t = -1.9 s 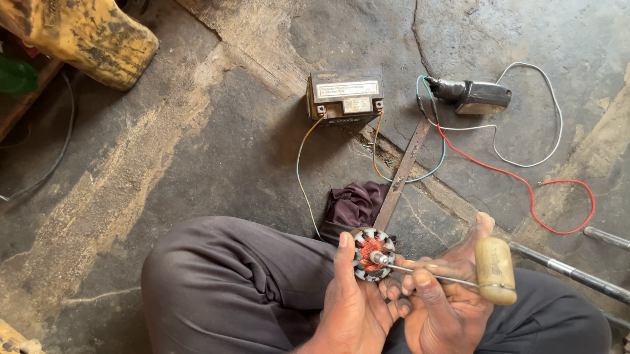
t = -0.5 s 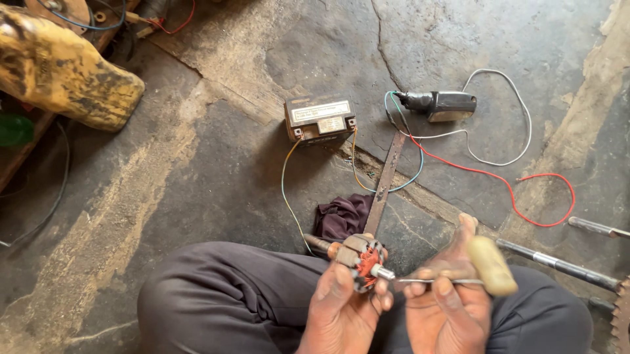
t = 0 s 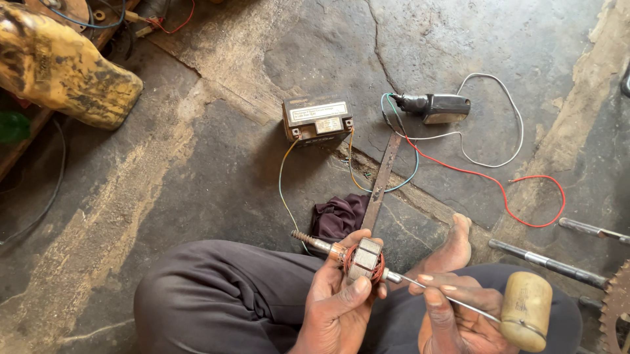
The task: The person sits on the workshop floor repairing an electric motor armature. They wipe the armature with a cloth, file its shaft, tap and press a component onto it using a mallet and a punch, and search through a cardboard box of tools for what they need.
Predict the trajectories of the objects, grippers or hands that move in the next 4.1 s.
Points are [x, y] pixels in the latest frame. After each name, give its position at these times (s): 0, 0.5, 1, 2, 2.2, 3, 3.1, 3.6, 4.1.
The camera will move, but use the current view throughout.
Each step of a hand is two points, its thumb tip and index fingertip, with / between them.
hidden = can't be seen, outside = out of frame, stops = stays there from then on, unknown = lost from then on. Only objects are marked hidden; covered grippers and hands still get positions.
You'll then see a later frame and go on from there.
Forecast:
copper-wound motor armature: [363, 262] [363, 262] [363, 263] [355, 265] [356, 265] [366, 280] [366, 280] [368, 282] [338, 259]
metal pick with beige mallet-like handle: [524, 312] [512, 305] [516, 326] [510, 340] [511, 337] [503, 336] [500, 333] [503, 325] [505, 276]
left hand: [363, 280]/[363, 234] [364, 276]/[365, 237] [371, 283]/[361, 241] [367, 271]/[362, 255] [365, 268]/[364, 259] [344, 252]/[380, 272] [343, 251]/[379, 273] [351, 251]/[381, 275] [312, 238]/[347, 247]
right hand: [434, 292]/[446, 293] [426, 290]/[440, 290] [424, 299]/[440, 298] [421, 310]/[436, 308] [421, 310]/[437, 308] [417, 314]/[425, 308] [416, 317]/[423, 309] [418, 309]/[427, 306] [428, 277]/[446, 262]

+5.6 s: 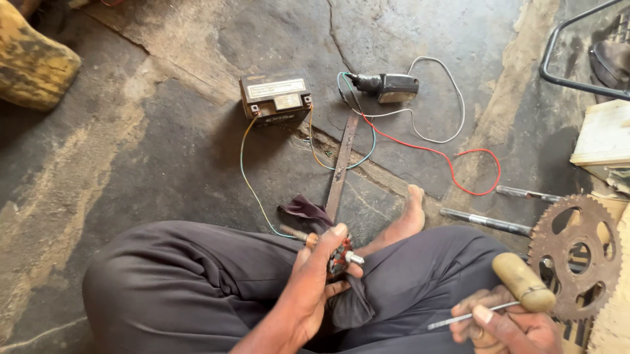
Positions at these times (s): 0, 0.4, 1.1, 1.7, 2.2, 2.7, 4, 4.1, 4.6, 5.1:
copper-wound motor armature: [340, 256] [329, 289] [346, 285] [344, 284] [338, 276] [340, 271] [341, 275] [340, 273] [346, 275] [349, 274]
metal pick with beige mallet-like handle: [522, 283] [441, 316] [399, 317] [453, 249] [372, 201] [372, 201] [443, 293] [439, 301] [445, 309] [447, 311]
left hand: [337, 231]/[341, 246] [303, 268]/[339, 280] [345, 327]/[316, 278] [360, 314]/[358, 267] [358, 305]/[349, 260] [353, 295]/[351, 254] [360, 297]/[354, 262] [365, 289]/[349, 255] [367, 275]/[343, 252] [370, 276]/[345, 253]
right hand: [486, 317]/[476, 312] [389, 299]/[388, 283] [366, 286]/[372, 275] [442, 295]/[410, 275] [420, 224]/[416, 209] [390, 186]/[380, 185] [371, 285]/[376, 280] [363, 287]/[370, 283] [371, 289]/[376, 287] [370, 287]/[370, 289]

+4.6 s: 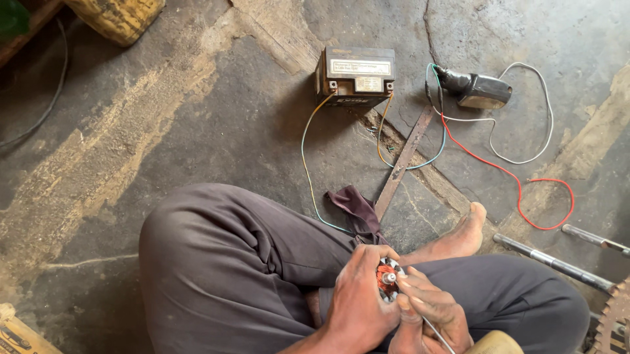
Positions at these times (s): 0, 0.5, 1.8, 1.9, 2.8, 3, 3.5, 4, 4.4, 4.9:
copper-wound motor armature: [388, 279] [391, 280] [391, 288] [390, 289] [390, 285] [389, 284] [388, 282] [359, 266] stops
metal pick with beige mallet-like handle: [492, 344] [493, 347] [509, 311] [509, 305] [501, 321] [497, 318] [488, 302] [502, 312] [448, 280] [443, 277]
dark purple cloth: [358, 211] [358, 211] [358, 211] [358, 211] [358, 211] [358, 211] [358, 211] [358, 211] [358, 211] [363, 224]
left hand: [411, 286]/[389, 256] [413, 288]/[390, 257] [420, 295]/[401, 273] [419, 298]/[403, 276] [418, 291]/[401, 274] [415, 293]/[400, 274] [414, 296]/[399, 272] [382, 279]/[370, 256] stops
right hand: [409, 300]/[415, 300] [408, 298]/[407, 299] [417, 291]/[433, 292] [417, 292]/[433, 293] [409, 292]/[423, 296] [409, 292]/[421, 295] [422, 296]/[433, 294] [418, 300]/[426, 295] [395, 312]/[398, 302] [386, 301]/[388, 295]

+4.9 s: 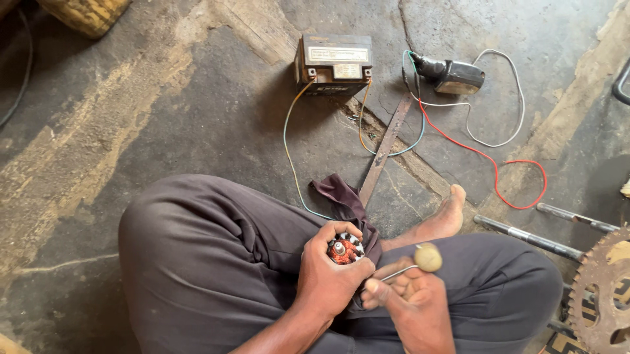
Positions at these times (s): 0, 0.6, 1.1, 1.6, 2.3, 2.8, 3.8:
copper-wound motor armature: [345, 251] [348, 282] [364, 293] [364, 278] [368, 291] [367, 300] [372, 291]
metal pick with beige mallet-like handle: [427, 258] [445, 272] [446, 270] [474, 282] [486, 301] [478, 287] [485, 317]
dark purple cloth: [348, 210] [373, 237] [374, 234] [355, 217] [351, 220] stops
left hand: [369, 262]/[358, 239] [388, 296]/[386, 280] [387, 315]/[387, 297] [392, 323]/[378, 246] [380, 323]/[381, 263] [375, 341]/[384, 288] [382, 313]/[371, 258]
right hand: [374, 284]/[376, 278] [450, 305]/[440, 277] [463, 289]/[450, 268] [437, 298]/[439, 288] [406, 291]/[417, 293] [406, 299]/[418, 295] [400, 298]/[414, 296]

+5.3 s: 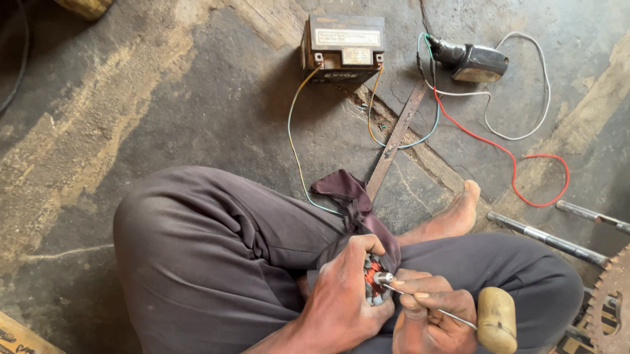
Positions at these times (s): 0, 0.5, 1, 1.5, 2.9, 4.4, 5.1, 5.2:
copper-wound motor armature: [375, 280] [375, 285] [385, 310] [385, 316] [384, 320] [375, 329] [369, 347] [368, 347]
metal pick with beige mallet-like handle: [495, 321] [498, 313] [505, 300] [512, 302] [485, 286] [488, 306] [459, 292] [455, 287]
dark purple cloth: [360, 218] [358, 217] [358, 229] [360, 227] [358, 230] [360, 231] [358, 235] [357, 236]
left hand: [388, 297]/[373, 248] [387, 305]/[377, 247] [382, 328]/[407, 274] [384, 332]/[415, 285] [375, 333]/[410, 273] [370, 340]/[409, 280] outside/[407, 283] outside/[409, 285]
right hand: [409, 295]/[425, 293] [413, 289]/[429, 290] [429, 317]/[435, 311] [429, 303]/[439, 301] [418, 320]/[423, 308] [420, 327]/[420, 317] [394, 336]/[404, 330] [395, 335]/[403, 329]

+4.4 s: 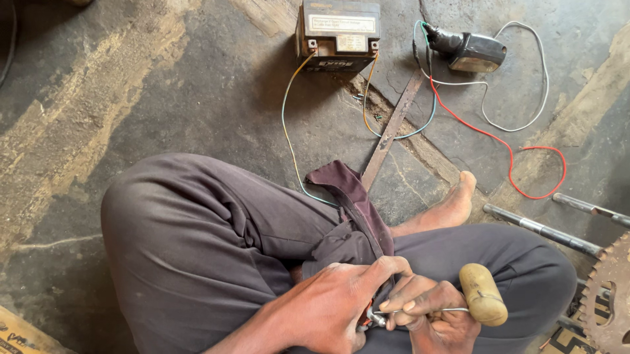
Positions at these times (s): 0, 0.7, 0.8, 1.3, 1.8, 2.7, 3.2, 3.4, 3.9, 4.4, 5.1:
copper-wound motor armature: [368, 318] [363, 336] [362, 336] [366, 338] [373, 314] [352, 235] [357, 240] [360, 237] [351, 229] [353, 254] [353, 248]
metal pick with beige mallet-like handle: [482, 295] [453, 282] [450, 277] [419, 263] [514, 252] [477, 260] [495, 262] [501, 288] [496, 217] [569, 231] [518, 264]
dark purple cloth: [354, 220] [353, 225] [352, 226] [350, 228] [339, 180] stops
left hand: [363, 328]/[403, 269] outside/[401, 273] outside/[403, 275] outside/[384, 284] [366, 347]/[403, 254] [370, 256]/[362, 188] [379, 248]/[369, 219] [395, 265]/[372, 222] [389, 257]/[355, 194] [384, 274]/[355, 209] [374, 270]/[344, 197]
right hand: [413, 316]/[414, 306] [388, 326]/[399, 320] [389, 325]/[398, 319] [387, 324]/[383, 321] [480, 290]/[477, 280] [391, 247]/[398, 241] [404, 247]/[415, 241] [414, 244]/[413, 243] [424, 218]/[430, 198] [460, 248]/[454, 233] [415, 283]/[411, 266]

